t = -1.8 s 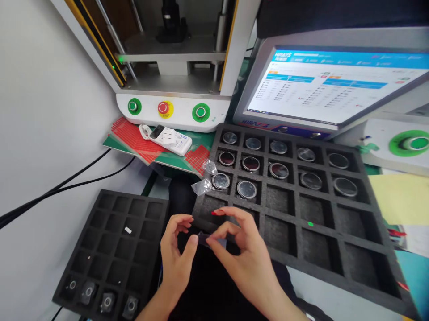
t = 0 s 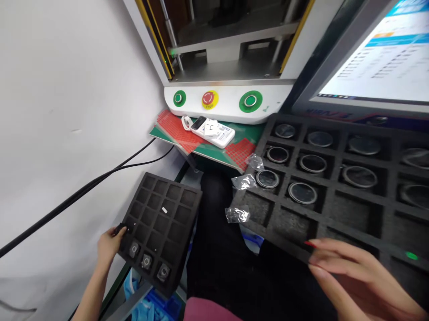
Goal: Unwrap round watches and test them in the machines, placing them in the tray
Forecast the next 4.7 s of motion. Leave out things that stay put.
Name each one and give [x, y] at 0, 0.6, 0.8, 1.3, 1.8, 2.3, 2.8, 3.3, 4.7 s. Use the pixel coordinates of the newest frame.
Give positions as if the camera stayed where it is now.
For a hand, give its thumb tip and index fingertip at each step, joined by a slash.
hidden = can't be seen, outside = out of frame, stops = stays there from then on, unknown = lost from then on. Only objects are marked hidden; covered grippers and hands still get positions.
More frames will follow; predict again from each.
round black smartwatch: [119, 229] [319, 289] [349, 316] [353, 315] [345, 278] [389, 283] [392, 282] [403, 286] outside
left hand: [133, 221]/[132, 224] [307, 298]/[316, 281] outside/[352, 310] outside/[355, 308] [318, 274]/[325, 252] [350, 303]/[356, 247] [352, 304]/[350, 243] [345, 299]/[357, 251] outside
right hand: [307, 262]/[310, 269] [348, 296]/[359, 308] [357, 295]/[366, 307] [354, 290]/[368, 309] [348, 314]/outside [355, 297]/[364, 317] [357, 291]/[364, 319] [364, 298]/[388, 318] unknown

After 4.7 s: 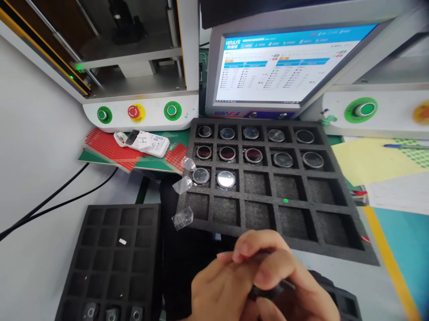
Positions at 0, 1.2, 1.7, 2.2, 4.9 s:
round black smartwatch: [267, 284] [271, 253] [245, 139] [241, 137] [241, 137]
round black smartwatch: [90, 312] hidden hidden hidden [176, 280]

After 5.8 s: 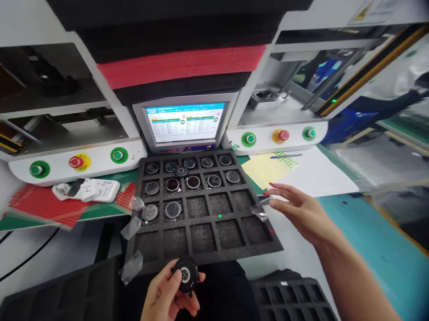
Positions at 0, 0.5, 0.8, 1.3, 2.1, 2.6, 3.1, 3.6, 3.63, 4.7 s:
round black smartwatch: [185, 274] [198, 268] [197, 270] [202, 283] [198, 288] [204, 293] [203, 295] [200, 300] [200, 299] [203, 293]
left hand: [188, 269]/[193, 266] [204, 265]/[204, 260] [204, 273]/[202, 258] [206, 302]/[201, 261] outside/[198, 259] outside/[205, 261] outside/[201, 263] outside/[200, 263] outside/[201, 263] [211, 298]/[221, 296]
right hand: [269, 200]/[271, 189] [265, 199]/[280, 187] [225, 271]/[229, 282] [216, 291]/[217, 302] [207, 296]/[213, 311] [207, 299]/[215, 318] [204, 300]/outside [212, 311]/[206, 275] [210, 310]/[204, 273] [205, 286]/[194, 294]

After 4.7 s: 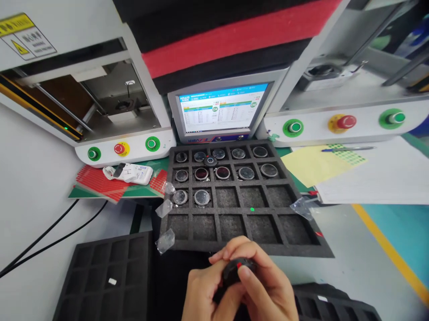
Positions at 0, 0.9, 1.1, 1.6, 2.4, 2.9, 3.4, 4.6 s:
round black smartwatch: [237, 272] [238, 281] [240, 283] [248, 281] [270, 276] [247, 275] [218, 239] [245, 161]
left hand: [245, 278]/[255, 280] [236, 288]/[244, 268] [236, 295]/[244, 264] [247, 296]/[250, 265] [237, 285]/[250, 265] [235, 288]/[247, 277] [225, 239]/[240, 260] [210, 164]/[207, 153]
right hand: [242, 265]/[230, 270] [269, 298]/[238, 281] [254, 291]/[240, 284] [262, 285]/[243, 277] [258, 278]/[251, 269] [241, 278]/[230, 272] [241, 270]/[237, 223] [249, 163]/[247, 151]

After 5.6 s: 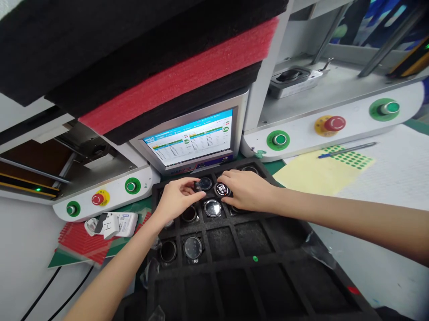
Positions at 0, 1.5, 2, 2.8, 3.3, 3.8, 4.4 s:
round black smartwatch: [204, 185] [199, 205] [199, 205] [199, 205] [199, 204] [187, 205] [141, 227]
round black smartwatch: [223, 189] [225, 197] [225, 197] [225, 197] [224, 196] [225, 196] [217, 206]
round black smartwatch: [290, 76] hidden hidden [273, 150] [235, 220] stops

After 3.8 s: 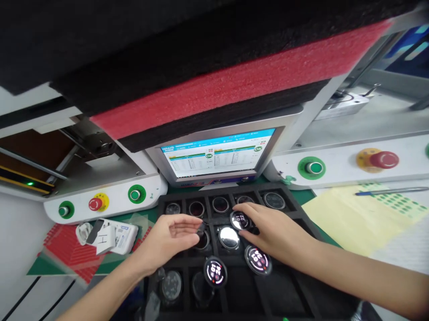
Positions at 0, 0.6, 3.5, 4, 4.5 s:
round black smartwatch: [200, 230] [154, 264] hidden hidden [100, 147]
round black smartwatch: [240, 219] [239, 237] hidden hidden [335, 90]
left hand: [204, 237]/[205, 224] [142, 278]/[159, 243] unknown
right hand: [245, 225]/[232, 212] [248, 242]/[236, 242] unknown

